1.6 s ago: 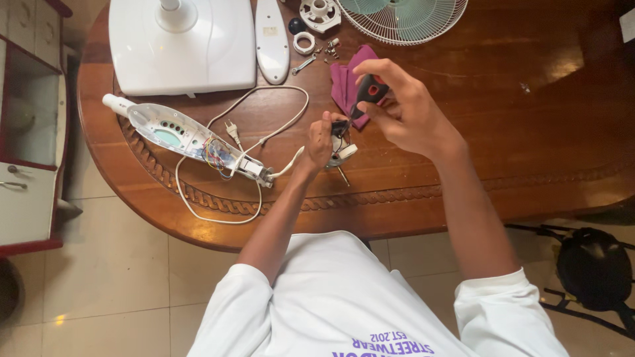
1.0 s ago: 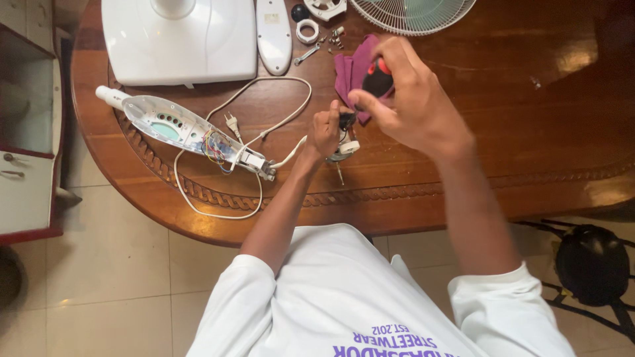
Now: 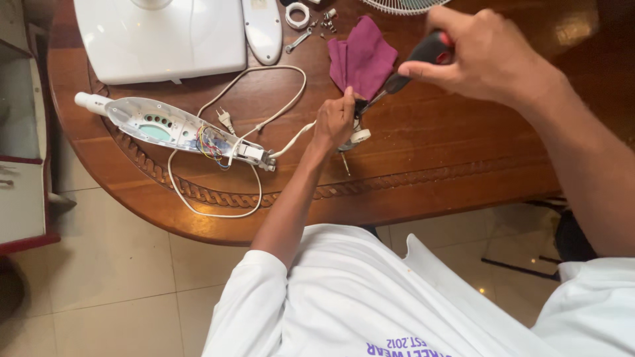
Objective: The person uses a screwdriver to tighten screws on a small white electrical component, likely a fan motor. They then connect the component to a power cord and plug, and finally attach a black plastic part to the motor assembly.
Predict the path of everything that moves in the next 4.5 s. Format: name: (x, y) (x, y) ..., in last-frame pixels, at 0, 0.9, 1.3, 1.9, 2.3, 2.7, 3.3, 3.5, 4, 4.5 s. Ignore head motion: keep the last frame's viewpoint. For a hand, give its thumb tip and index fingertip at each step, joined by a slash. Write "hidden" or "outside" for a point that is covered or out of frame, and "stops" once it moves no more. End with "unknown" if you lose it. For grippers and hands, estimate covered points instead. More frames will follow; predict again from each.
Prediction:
left hand: (349, 88)/(362, 100) (353, 91)/(366, 105) (350, 88)/(359, 106) (345, 88)/(359, 102) (350, 90)/(360, 104) (352, 91)/(366, 103) (357, 121)/(366, 99) stops
right hand: (414, 73)/(442, 49) (405, 76)/(441, 50) (413, 87)/(449, 66) (404, 80)/(444, 59) (404, 82)/(415, 50) (407, 90)/(445, 60) (422, 66)/(424, 38) (417, 69)/(420, 41) (423, 59)/(454, 48) (419, 72)/(448, 47)

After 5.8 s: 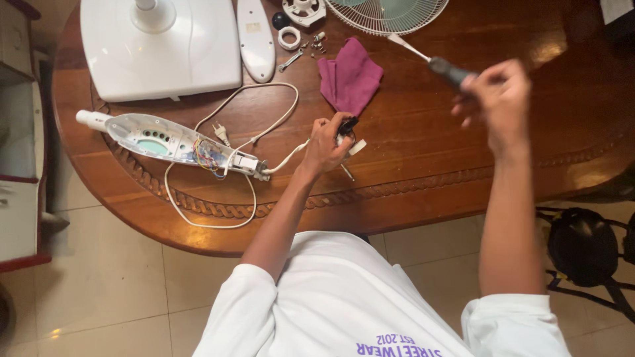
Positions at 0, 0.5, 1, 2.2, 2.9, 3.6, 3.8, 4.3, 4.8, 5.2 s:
black and red screwdriver: (443, 67) (394, 137) (381, 136) (381, 136) (381, 136) hidden hidden hidden hidden hidden
grey metal fan motor: (346, 140) (342, 140) (337, 138) (343, 156) (345, 153) (325, 116) (327, 110) (326, 120) (329, 118) (332, 117)
white fan control housing with cord: (169, 142) (169, 142) (169, 142) (175, 139) (173, 139) (195, 139) (196, 137) (197, 141) stops
left hand: (349, 136)/(351, 119) (346, 134)/(345, 117) (339, 130)/(334, 111) (236, 166)/(232, 178) (245, 155)/(245, 159) (238, 136)/(260, 136) (228, 130)/(253, 127) (220, 132)/(253, 126) (216, 131)/(253, 127) (213, 121)/(250, 118)
right hand: (470, 79)/(483, 77) (389, 149)/(397, 146) (340, 146)/(342, 107) (338, 174)/(343, 133) (342, 169)/(345, 134) (323, 146)/(343, 87) (323, 142)/(352, 80) (318, 159)/(357, 90) (320, 161)/(362, 91) (326, 160)/(369, 93)

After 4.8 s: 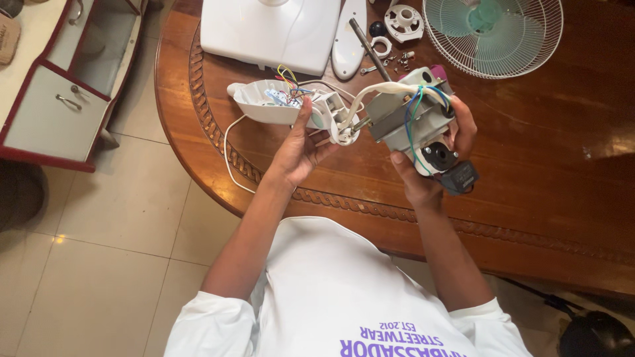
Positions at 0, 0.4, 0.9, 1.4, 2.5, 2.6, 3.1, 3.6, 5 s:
grey metal fan motor: (417, 119) (420, 119) (424, 118) (439, 124) (433, 142) (432, 141) (428, 137) (414, 142) (362, 166)
white fan control housing with cord: (288, 103) (291, 104) (291, 102) (302, 101) (293, 107) (294, 107) (290, 106) (270, 101) (257, 114)
left hand: (304, 102)/(331, 112) (306, 92)/(331, 103) (312, 98)/(339, 103) (340, 96)/(358, 103) (340, 123)/(355, 132) (339, 123)/(355, 132) (344, 127)/(352, 127) (347, 136)/(340, 127) (326, 165)/(309, 159)
right hand: (395, 154)/(455, 106) (401, 156)/(462, 109) (404, 146)/(468, 107) (419, 147)/(480, 117) (419, 154)/(457, 128) (419, 154)/(456, 128) (418, 148)/(451, 121) (401, 151)/(423, 132) (355, 174)/(363, 153)

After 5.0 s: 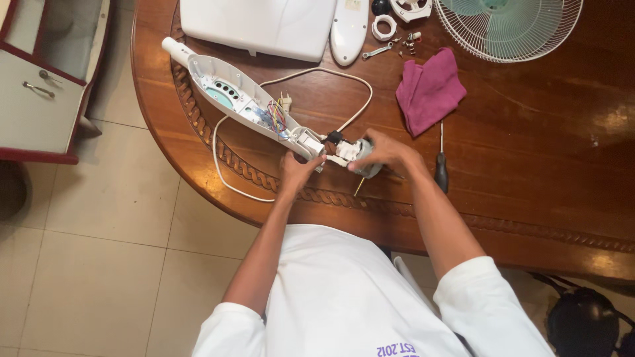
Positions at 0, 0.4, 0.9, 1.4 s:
left hand: (323, 157)/(304, 148) (324, 158)/(306, 153) (278, 111)/(276, 119) (278, 110)/(274, 91)
right hand: (354, 167)/(362, 142) (355, 170)/(369, 141) (359, 176)/(380, 141) (351, 182)/(381, 152)

